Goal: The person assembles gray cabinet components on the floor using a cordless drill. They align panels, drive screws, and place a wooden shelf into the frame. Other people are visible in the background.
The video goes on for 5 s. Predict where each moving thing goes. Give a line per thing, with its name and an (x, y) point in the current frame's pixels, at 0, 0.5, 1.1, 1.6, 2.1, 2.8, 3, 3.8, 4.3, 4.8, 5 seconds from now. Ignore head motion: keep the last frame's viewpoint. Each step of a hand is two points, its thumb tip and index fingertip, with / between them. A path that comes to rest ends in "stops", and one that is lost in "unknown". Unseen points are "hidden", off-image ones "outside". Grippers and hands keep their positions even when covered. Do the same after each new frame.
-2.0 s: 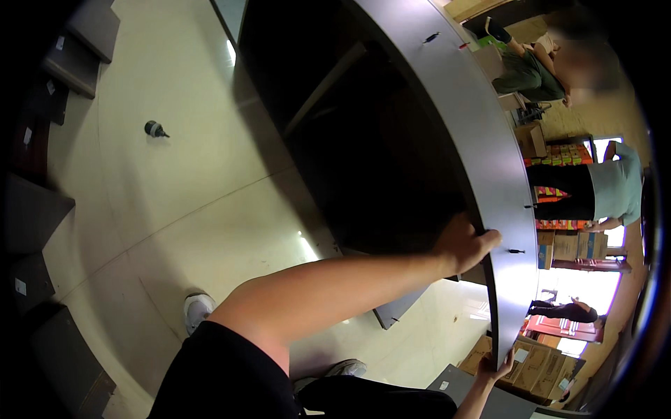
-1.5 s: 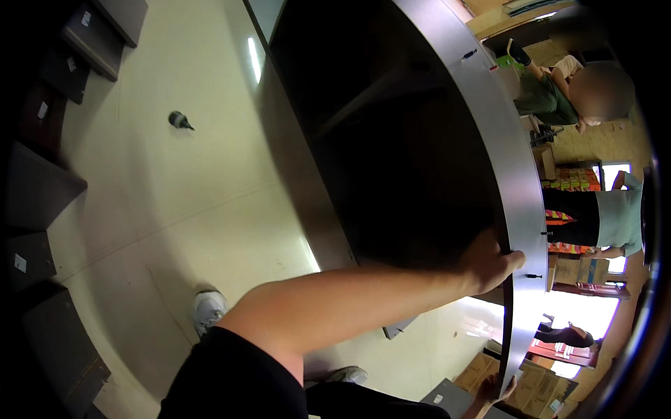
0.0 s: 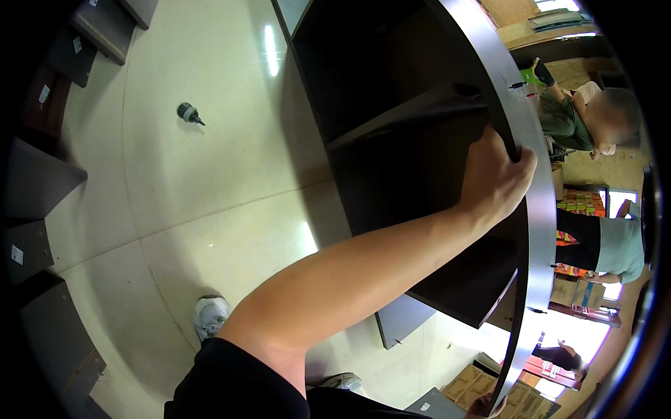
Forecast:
long gray shelf panel with connector pins: (536, 189) (539, 196) (549, 198) (583, 180) (582, 180) (570, 254) (569, 251) (581, 248) (491, 216) (491, 187) (490, 189)
left hand: (519, 146)/(510, 147) (477, 102)/(469, 87) (473, 98)/(466, 91) (468, 91)/(465, 94) (470, 91)/(469, 94) (467, 310)/(488, 283) (465, 308)/(486, 286) (463, 304)/(483, 284) (473, 260)/(475, 223) (486, 104)/(472, 95) (487, 121)/(475, 106)
right hand: (508, 398)/(507, 391) (508, 400)/(508, 390) (508, 400)/(504, 395) (508, 406)/(503, 401) (497, 403)/(491, 399) (490, 406)/(490, 394) (491, 406)/(491, 394) (489, 406)/(491, 394) (496, 403)/(493, 405) (509, 348)/(494, 345) (507, 350)/(494, 349)

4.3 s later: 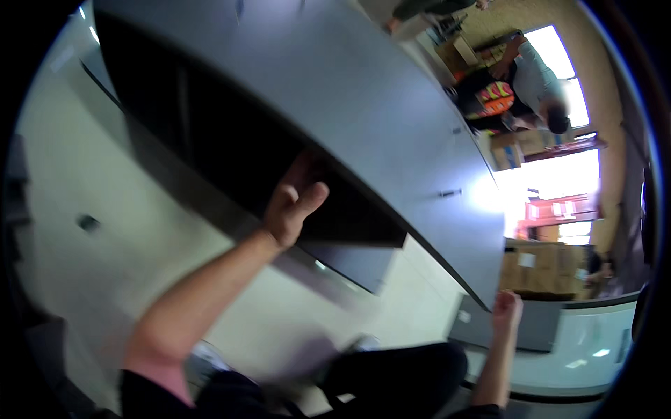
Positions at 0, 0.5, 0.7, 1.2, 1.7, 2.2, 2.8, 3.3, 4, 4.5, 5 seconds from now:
long gray shelf panel with connector pins: (372, 120) (323, 97) (330, 98) (346, 99) (335, 104) (333, 117) outside hidden (254, 98) (322, 138) (318, 55)
left hand: (325, 191)/(327, 145) (249, 33)/(247, 33) (266, 45)/(260, 39) (283, 45)/(270, 35) (262, 47)/(254, 36) (248, 45)/(264, 49) (374, 223)/(357, 212) (384, 214)/(365, 209) (319, 209)/(324, 210) (273, 326)/(270, 319) outside
right hand: (512, 291)/(511, 294) (492, 231)/(476, 235) (492, 233)/(480, 238) (505, 243)/(492, 244) (498, 244)/(488, 253) (505, 245)/(494, 242) (507, 284)/(497, 271) (519, 284)/(507, 273) (508, 267)/(501, 256) (493, 266)/(477, 265) (451, 375)/(446, 375)

